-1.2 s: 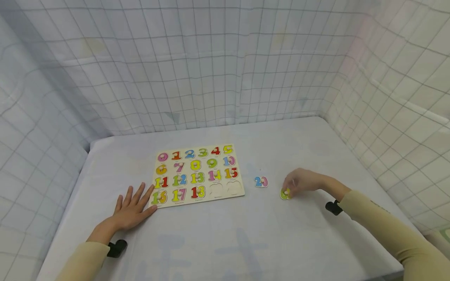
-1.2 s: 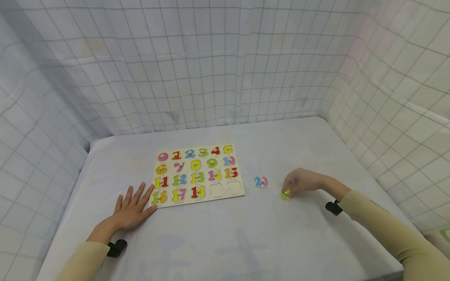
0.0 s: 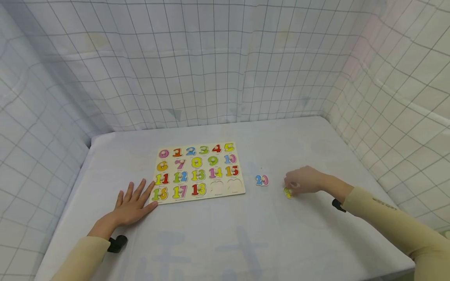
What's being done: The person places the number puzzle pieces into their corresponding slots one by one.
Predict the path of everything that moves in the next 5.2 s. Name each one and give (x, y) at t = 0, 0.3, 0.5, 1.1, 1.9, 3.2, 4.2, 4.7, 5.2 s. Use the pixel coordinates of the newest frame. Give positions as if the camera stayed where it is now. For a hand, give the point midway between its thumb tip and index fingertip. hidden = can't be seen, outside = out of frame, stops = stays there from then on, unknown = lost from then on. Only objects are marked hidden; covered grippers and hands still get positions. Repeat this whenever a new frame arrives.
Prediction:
yellow and green number 19 puzzle piece: (288, 193) (285, 191) (268, 188) (220, 187) stops
blue and pink number 20 puzzle piece: (262, 180) (262, 180) (262, 180) (262, 180) (262, 180) (262, 180) (261, 180) (259, 179) (239, 181)
right hand: (282, 193) (278, 191) (262, 189) (216, 186) (211, 187) (221, 183) (254, 180) (252, 178) (234, 180)

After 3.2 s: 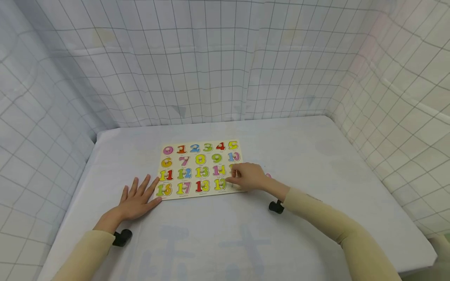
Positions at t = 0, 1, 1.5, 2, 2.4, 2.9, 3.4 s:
blue and pink number 20 puzzle piece: (266, 176) (265, 179) (262, 177) (243, 179) (237, 182) stops
right hand: (224, 180) (258, 179) (256, 176) (237, 178) (232, 181) stops

